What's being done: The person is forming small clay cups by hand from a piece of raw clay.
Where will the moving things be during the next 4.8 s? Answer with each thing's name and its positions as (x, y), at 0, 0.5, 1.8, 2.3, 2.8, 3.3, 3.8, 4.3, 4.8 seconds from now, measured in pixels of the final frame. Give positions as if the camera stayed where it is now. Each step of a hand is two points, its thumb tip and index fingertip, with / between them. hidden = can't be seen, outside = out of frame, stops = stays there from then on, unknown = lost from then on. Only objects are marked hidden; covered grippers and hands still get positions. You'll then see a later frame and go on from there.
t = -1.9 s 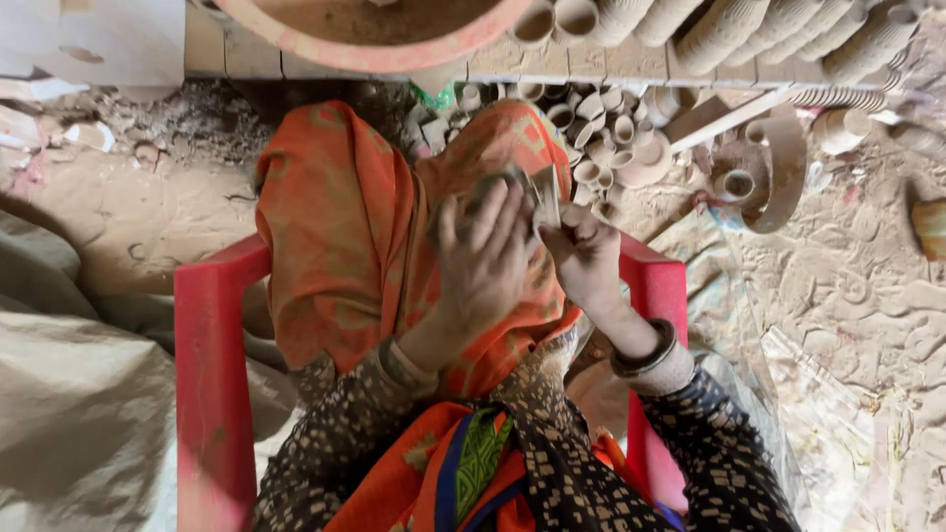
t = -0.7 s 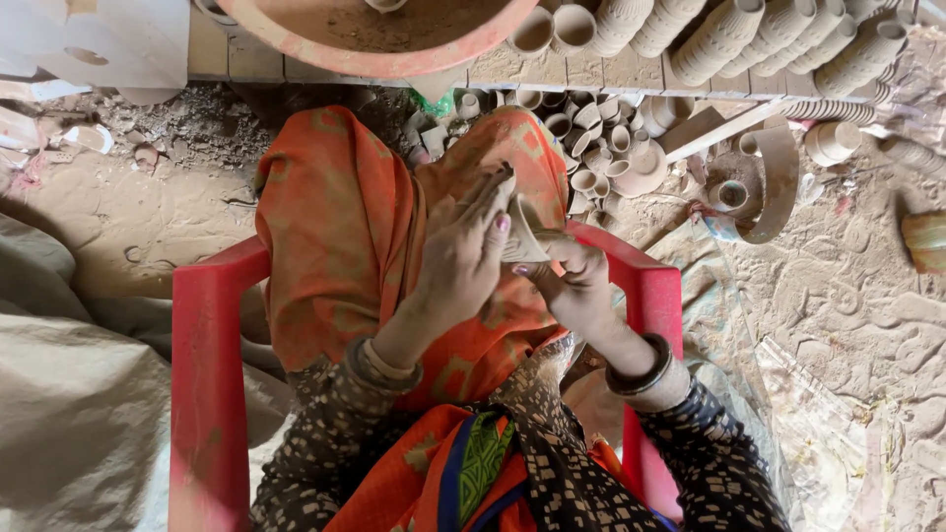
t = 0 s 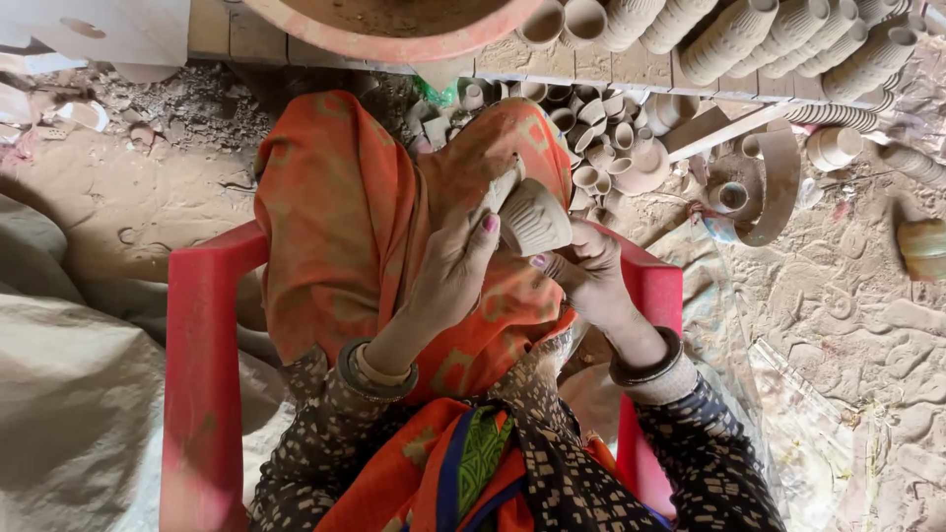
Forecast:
small ribbed clay cup: (534, 219) (545, 215) (521, 222) (545, 213) (534, 231) (528, 214) (544, 210) (552, 204) (528, 221)
dusty sandpaper sheet: (497, 198) (500, 206) (495, 182) (502, 206) (498, 195) (490, 179) (497, 190) (503, 198) (483, 250)
left hand: (490, 219)/(503, 221) (517, 261)/(516, 201) (470, 203)/(502, 182) (527, 273)/(527, 209) (531, 233)/(530, 194) (469, 207)/(483, 210) (498, 244)/(500, 185) (538, 250)/(532, 201) (482, 207)/(485, 227)
right hand: (537, 260)/(537, 231) (537, 255)/(538, 233) (532, 262)/(527, 242) (537, 251)/(533, 232) (536, 247)/(532, 248) (538, 250)/(534, 231) (552, 247)/(550, 223) (551, 237)/(548, 225) (545, 259)/(539, 247)

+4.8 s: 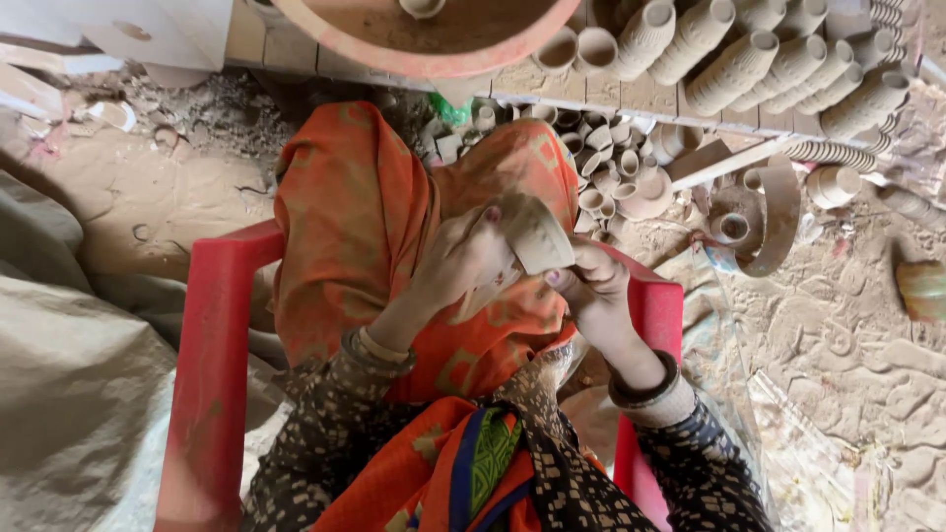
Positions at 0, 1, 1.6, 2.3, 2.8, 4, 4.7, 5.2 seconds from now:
small ribbed clay cup: (537, 235) (532, 251) (549, 229) (550, 256) (537, 244) (526, 270) (541, 264) (549, 276)
dusty sandpaper sheet: (492, 262) (510, 222) (486, 197) (512, 222) (522, 222) (514, 226) (541, 243) (546, 249)
left hand: (493, 220)/(495, 240) (517, 215)/(522, 187) (466, 230)/(492, 197) (542, 271)/(550, 217) (538, 258)/(549, 208) (513, 216)/(530, 182) (546, 272)/(549, 214) (550, 278)/(558, 223)
right hand: (551, 272)/(547, 261) (531, 279)/(525, 264) (552, 269)/(550, 247) (539, 276)/(535, 255) (533, 270)/(530, 250) (510, 302)/(504, 287) (518, 284)/(521, 259) (541, 305)/(536, 282)

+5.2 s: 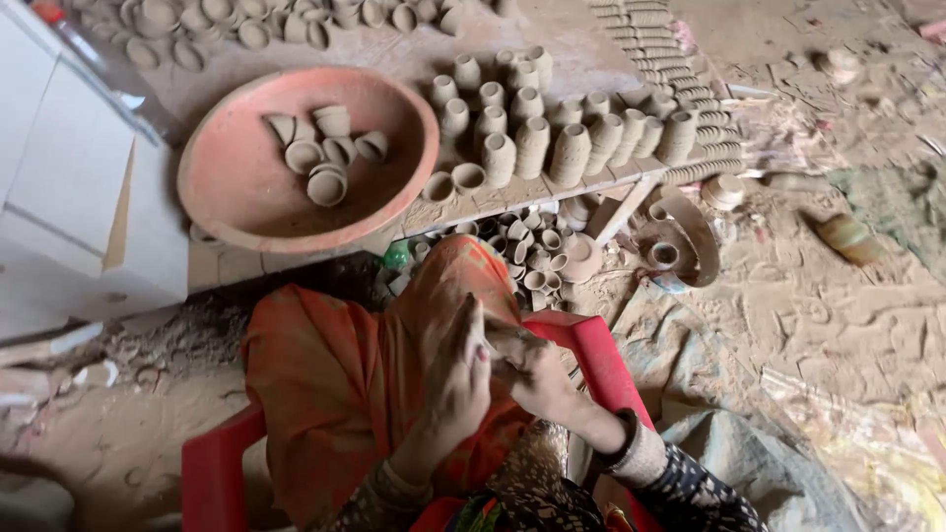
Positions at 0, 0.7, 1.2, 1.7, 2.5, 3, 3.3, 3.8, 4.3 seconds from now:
small ribbed clay cup: (492, 344) (476, 354) (470, 357) (468, 362) (497, 340) (478, 370) (484, 303) (527, 285) (533, 298)
dusty sandpaper sheet: (473, 325) (474, 322) (477, 327) (473, 327) (465, 321) (461, 331) (438, 335) (432, 330) (430, 327)
left hand: (484, 346)/(474, 301) (443, 320)/(500, 317) (453, 325)/(484, 310) (443, 320)/(486, 314) (490, 355)/(476, 308) (494, 362)/(459, 309) (403, 311)/(443, 306) (396, 322)/(428, 303) (397, 325)/(430, 303)
right hand: (498, 371)/(483, 354) (489, 385)/(473, 368) (478, 392)/(464, 372) (484, 386)/(464, 374) (491, 364)/(485, 347) (488, 388)/(465, 374) (509, 320)/(496, 306) (559, 276)/(520, 270) (553, 259)/(498, 268)

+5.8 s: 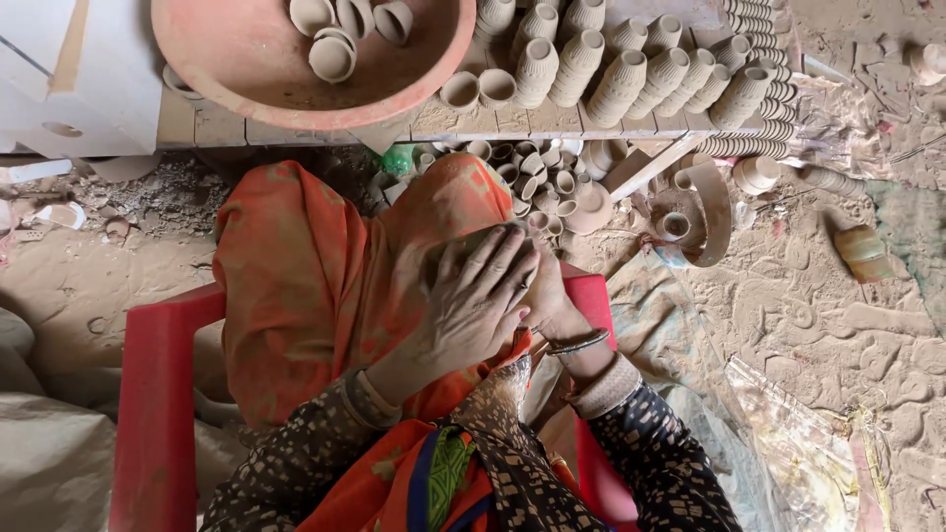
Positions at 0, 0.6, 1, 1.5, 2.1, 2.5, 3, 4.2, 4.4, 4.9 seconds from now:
small ribbed clay cup: (528, 263) hidden hidden hidden hidden hidden hidden (554, 260) (563, 252) (542, 239)
dusty sandpaper sheet: (466, 257) (504, 290) (479, 272) (476, 304) (501, 291) (480, 310) (489, 265) (442, 261) (448, 263) (457, 246)
left hand: (523, 306)/(531, 251) (543, 336)/(569, 293) (486, 267)/(487, 228) (520, 357)/(548, 333) (513, 256)/(516, 212) (481, 255)/(493, 238) (520, 274)/(532, 231) (417, 220)/(437, 204) (421, 225)/(444, 211) (441, 230)/(457, 219)
right hand: (536, 227)/(502, 231) (513, 314)/(503, 273) (501, 277)/(495, 256) (491, 322)/(480, 297) (504, 292)/(490, 300) (489, 292)/(484, 281) (494, 293)/(491, 273) (569, 252)/(538, 238) (594, 228)/(532, 234) (581, 217)/(529, 220)

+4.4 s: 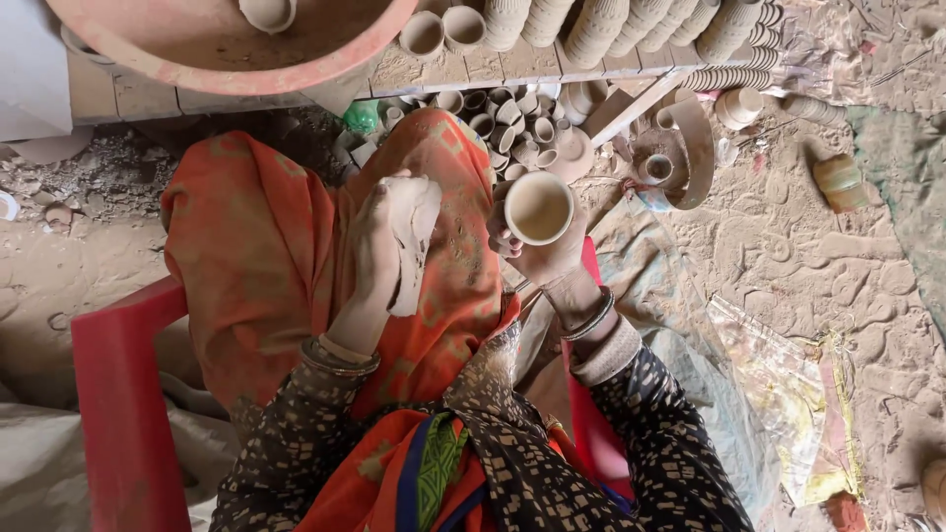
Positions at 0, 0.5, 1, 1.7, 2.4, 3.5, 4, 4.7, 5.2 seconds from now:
small ribbed clay cup: (538, 208) (515, 196) (534, 213) (509, 233) (491, 227) (509, 228) (543, 214) (549, 173) (477, 203)
dusty sandpaper sheet: (414, 229) (421, 211) (415, 213) (495, 265) (483, 250) (456, 253) (416, 214) (382, 208) (398, 198)
left hand: (379, 189)/(404, 171) (401, 194)/(419, 179) (390, 194)/(411, 176) (510, 261)/(514, 239) (508, 265)/(503, 243) (503, 270)/(510, 239) (421, 217)/(420, 193) (417, 204)/(445, 184) (407, 205)/(449, 176)
right hand: (570, 180)/(503, 190) (555, 169)/(498, 175) (562, 176)/(511, 179) (534, 206)/(503, 204) (514, 195)/(492, 219) (541, 194)/(499, 208) (570, 188)/(505, 214) (525, 204)/(547, 154) (475, 225)/(487, 177)

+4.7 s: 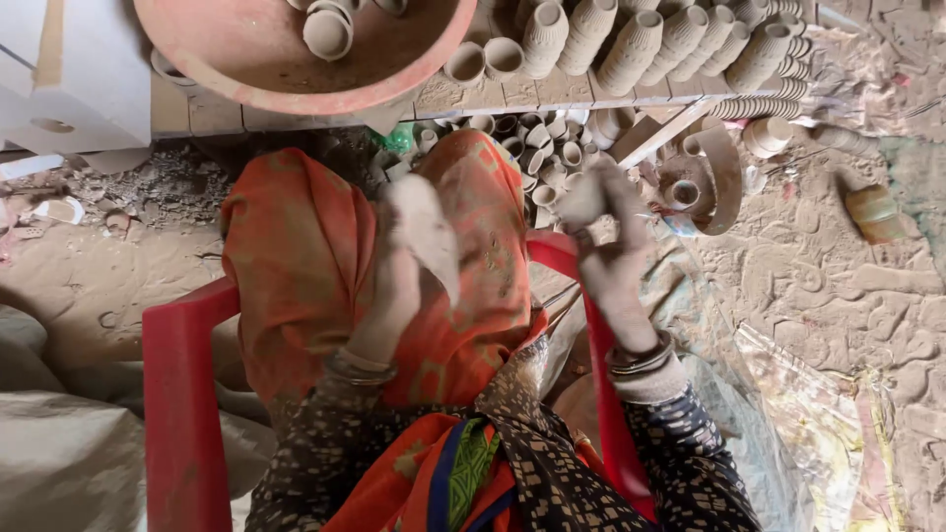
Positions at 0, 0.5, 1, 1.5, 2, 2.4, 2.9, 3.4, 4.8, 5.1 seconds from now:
small ribbed clay cup: (584, 199) (514, 227) (516, 252) (526, 267) (541, 272) (544, 272) (527, 282) (521, 282) stops
dusty sandpaper sheet: (424, 229) (439, 219) (476, 266) (470, 253) (470, 246) (478, 289) (448, 286) (450, 272) (454, 274) (464, 275)
left hand: (458, 226)/(484, 208) (448, 226)/(487, 201) (444, 235)/(492, 226) (431, 252)/(475, 224) (448, 265)/(467, 235) (543, 338)/(547, 293) (538, 327)/(544, 295) (515, 315)/(529, 305) (514, 308)/(536, 295) (520, 304)/(538, 288)
right hand: (560, 229)/(582, 182) (511, 247)/(525, 202) (509, 285)/(555, 217) (513, 298)/(571, 233) (502, 293)/(563, 242) (511, 285)/(557, 244) (503, 300)/(539, 251) (497, 305)/(526, 247) (499, 311)/(521, 249) (499, 299)/(529, 239)

